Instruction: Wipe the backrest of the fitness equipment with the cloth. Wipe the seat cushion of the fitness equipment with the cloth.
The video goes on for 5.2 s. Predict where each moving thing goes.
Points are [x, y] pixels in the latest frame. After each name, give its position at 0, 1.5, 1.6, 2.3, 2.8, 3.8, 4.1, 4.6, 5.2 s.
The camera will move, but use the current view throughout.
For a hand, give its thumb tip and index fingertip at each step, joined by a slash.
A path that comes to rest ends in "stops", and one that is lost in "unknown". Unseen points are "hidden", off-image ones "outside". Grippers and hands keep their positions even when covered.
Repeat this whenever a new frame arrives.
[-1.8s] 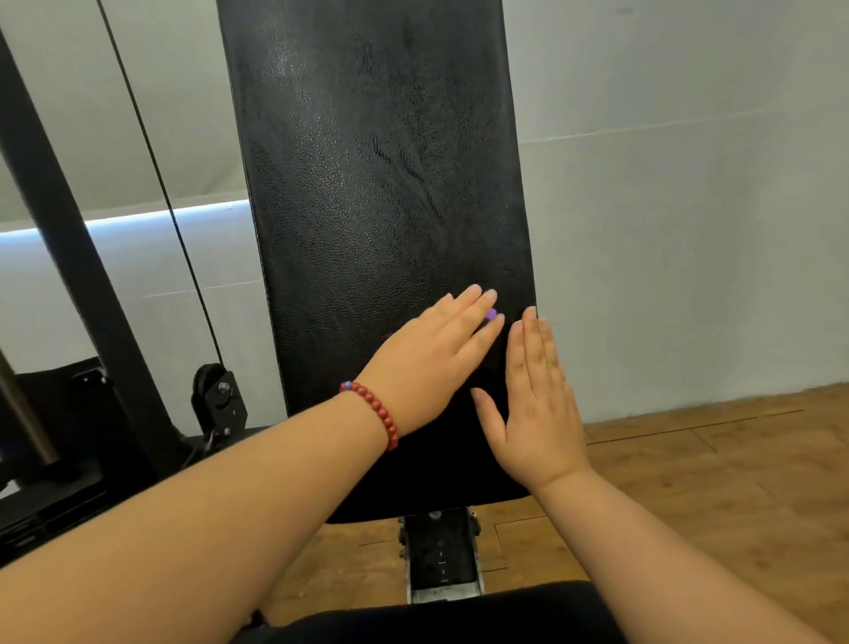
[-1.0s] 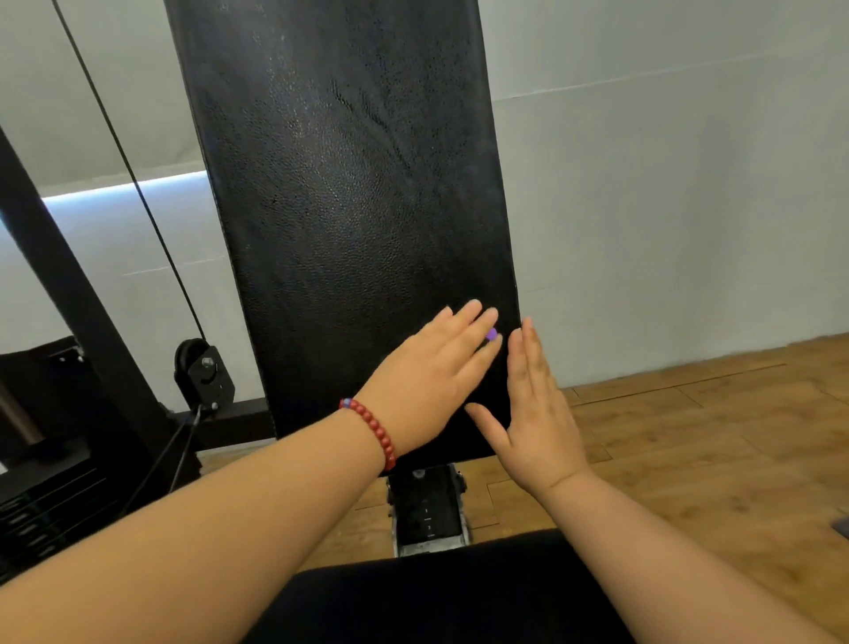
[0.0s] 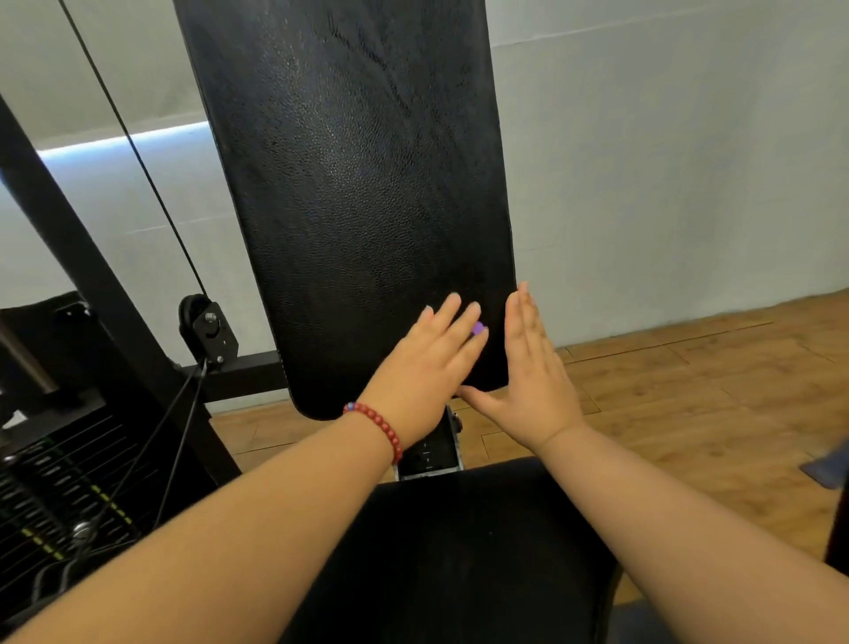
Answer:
purple and dark gray cloth: [478, 328] [369, 538] [358, 573] [342, 545] [312, 521] [274, 534] [265, 511] [247, 549] [258, 604]
left hand: [450, 373]/[484, 309] [293, 563]/[319, 518] [291, 568]/[317, 517] [267, 573]/[285, 521] [244, 562]/[250, 513] [242, 568]/[240, 516] [236, 575]/[227, 535] [224, 577]/[235, 541] [217, 579]/[229, 535]
right hand: [455, 383]/[515, 292] [363, 549]/[325, 526] [362, 580]/[312, 564] [336, 568]/[306, 542] [300, 541]/[288, 540] [259, 562]/[248, 561] [249, 535]/[241, 536] [235, 575]/[220, 577] [245, 637]/[217, 642]

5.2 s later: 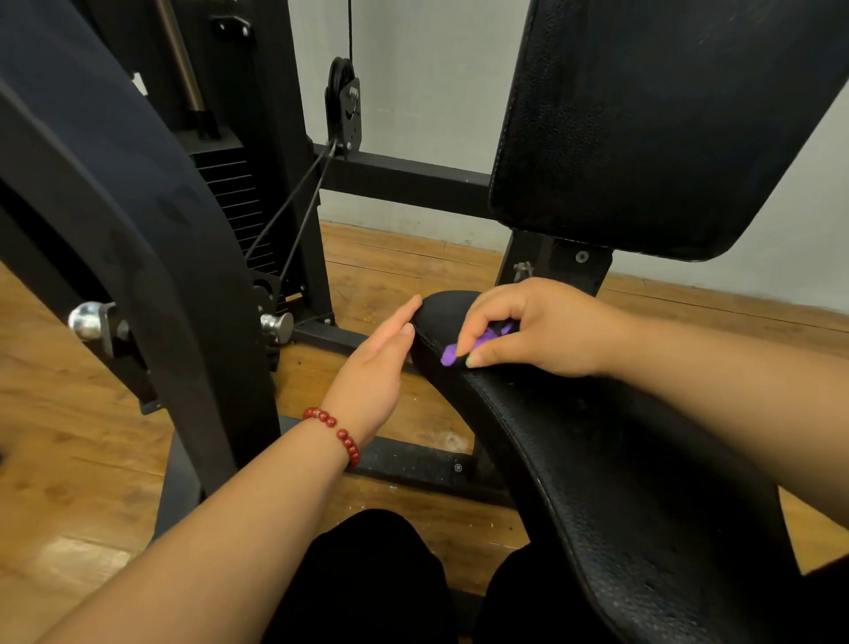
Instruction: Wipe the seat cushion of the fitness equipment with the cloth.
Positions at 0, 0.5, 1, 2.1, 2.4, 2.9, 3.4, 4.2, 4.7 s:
purple and dark gray cloth: [483, 340] [515, 357] [544, 387] [604, 441] [614, 449] [655, 515] [697, 570] [719, 550] [773, 574]
left hand: [413, 317]/[429, 286] [424, 337]/[442, 307] [452, 359]/[460, 315] [530, 430]/[547, 382] [524, 429]/[542, 386] [572, 488]/[597, 428] [565, 483]/[590, 431] [601, 507]/[630, 461] [668, 566]/[665, 469]
right hand: [458, 361]/[449, 352] [483, 381]/[476, 372] [509, 412]/[503, 404] [556, 459]/[553, 458] [567, 464]/[561, 465] [590, 527]/[589, 531] [623, 583]/[629, 593] [639, 545]/[644, 553] [684, 558]/[705, 580]

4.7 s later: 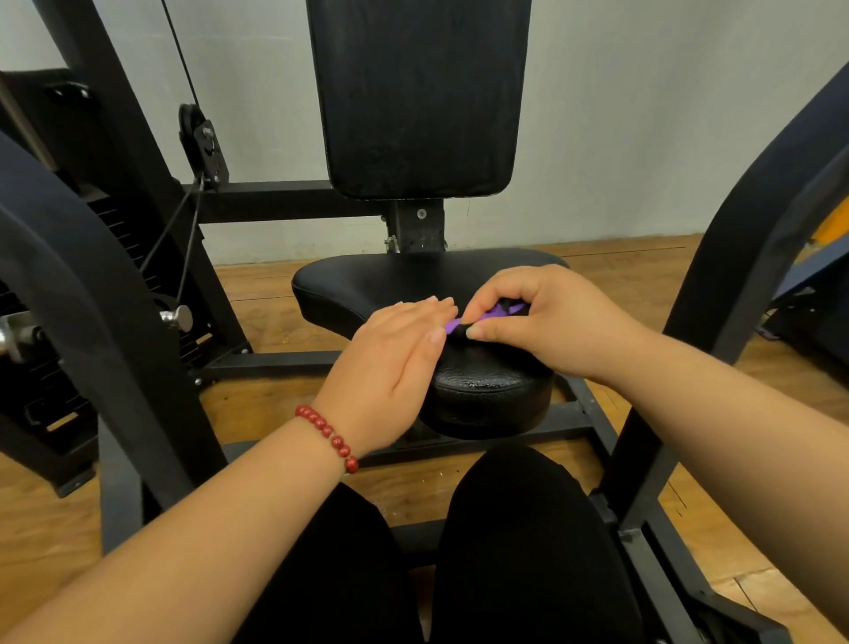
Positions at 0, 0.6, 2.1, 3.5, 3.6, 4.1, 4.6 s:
purple and dark gray cloth: [494, 313] [516, 309] [530, 273] [539, 250] [541, 238] [533, 233] [518, 228]
left hand: [437, 326]/[457, 300] [460, 312]/[468, 290] [489, 296]/[477, 259] [507, 274]/[474, 245] [505, 276]/[473, 245] [501, 277]/[476, 245] [501, 275]/[473, 254]
right hand: [460, 331]/[458, 327] [481, 320]/[480, 315] [506, 278]/[507, 275] [518, 258]/[517, 255] [523, 245]/[522, 243] [515, 242]/[513, 239] [503, 239]/[501, 237]

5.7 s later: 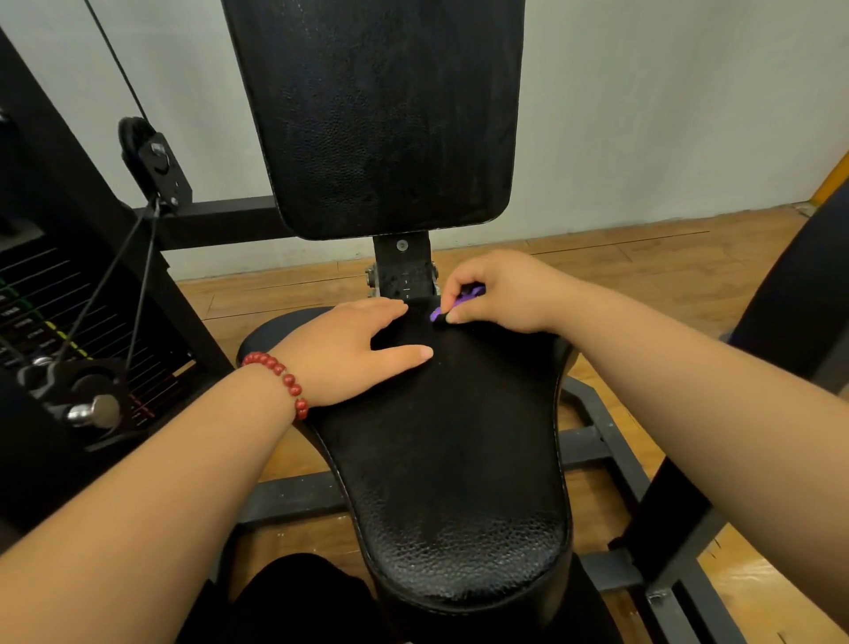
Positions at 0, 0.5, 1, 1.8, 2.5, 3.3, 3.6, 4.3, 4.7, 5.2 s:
purple and dark gray cloth: [463, 297] [454, 297] [435, 303] [435, 313] [446, 350] [460, 449] [499, 432] [601, 581] [595, 590] [610, 561]
left hand: [429, 347]/[411, 297] [403, 344]/[394, 301] [389, 336]/[386, 296] [380, 357]/[396, 317] [384, 380]/[398, 328] [392, 496]/[426, 400] [399, 532]/[441, 416] [532, 560]/[556, 423] [544, 583]/[561, 429] [542, 497]/[557, 406]
right hand: [450, 314]/[444, 311] [436, 317]/[430, 313] [415, 322]/[411, 317] [413, 334]/[408, 331] [420, 369]/[417, 368] [412, 474]/[408, 477] [452, 436]/[447, 447] [587, 525]/[581, 510] [586, 519]/[580, 534] [586, 523]/[575, 529]

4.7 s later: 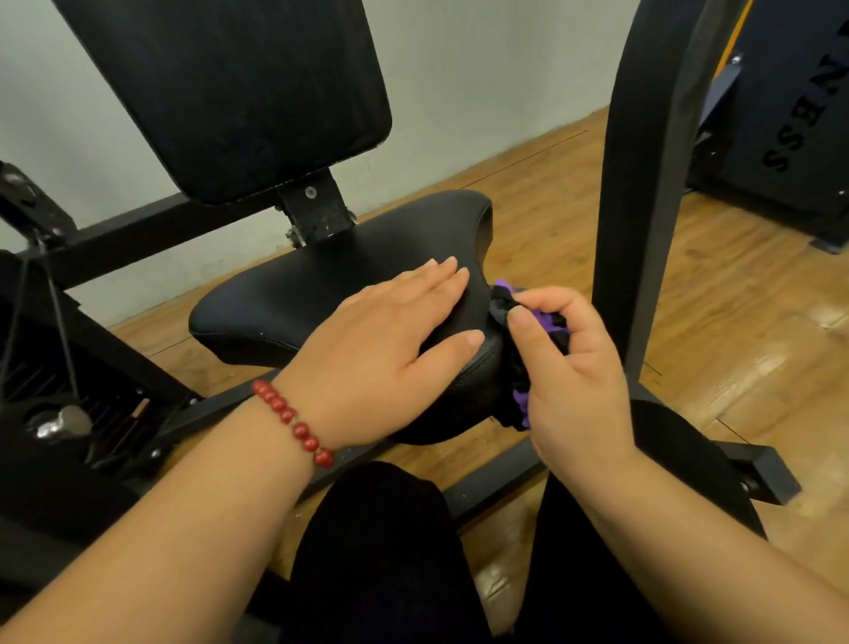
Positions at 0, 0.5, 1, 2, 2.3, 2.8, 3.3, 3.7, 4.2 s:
purple and dark gray cloth: [525, 340] [532, 323] [520, 289] [504, 261] [507, 270] [505, 266] [503, 256] [504, 248] [504, 247]
left hand: [481, 330]/[475, 253] [470, 293]/[470, 244] [488, 288]/[466, 238] [489, 271]/[468, 225] [478, 262]/[464, 216] [477, 262]/[464, 215] [472, 257]/[459, 209] [477, 241]/[463, 200] [477, 242]/[466, 201]
right hand: [508, 301]/[501, 301] [510, 305]/[503, 313] [495, 283]/[495, 286] [478, 249]/[483, 252] [482, 258]/[484, 262] [481, 254]/[482, 258] [479, 246]/[484, 248] [484, 236]/[487, 236] [485, 233]/[489, 233]

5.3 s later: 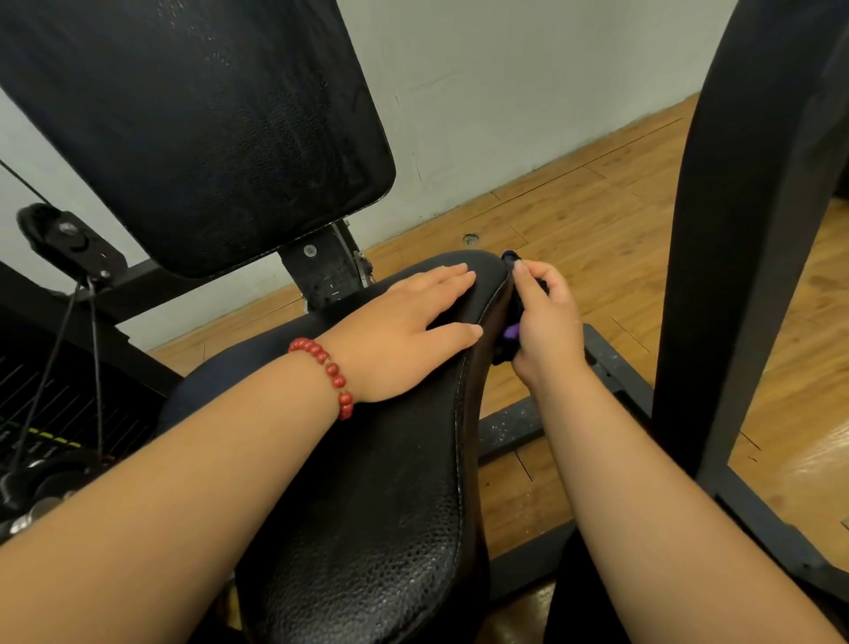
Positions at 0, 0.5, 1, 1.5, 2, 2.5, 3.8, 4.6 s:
purple and dark gray cloth: [511, 319] [514, 316] [512, 319] [528, 327] [366, 292] hidden [225, 631] [199, 628]
left hand: [477, 320]/[477, 262] [491, 280]/[490, 240] [489, 280]/[490, 237] [465, 257]/[474, 254] [330, 244]/[359, 239] outside [159, 602]/[194, 593] [203, 636]/[205, 601]
right hand: [517, 262]/[508, 267] [504, 259]/[501, 260] [510, 267]/[508, 268] [525, 260]/[521, 257] [353, 218]/[338, 197] outside [181, 497]/[183, 483] [247, 535]/[231, 480]

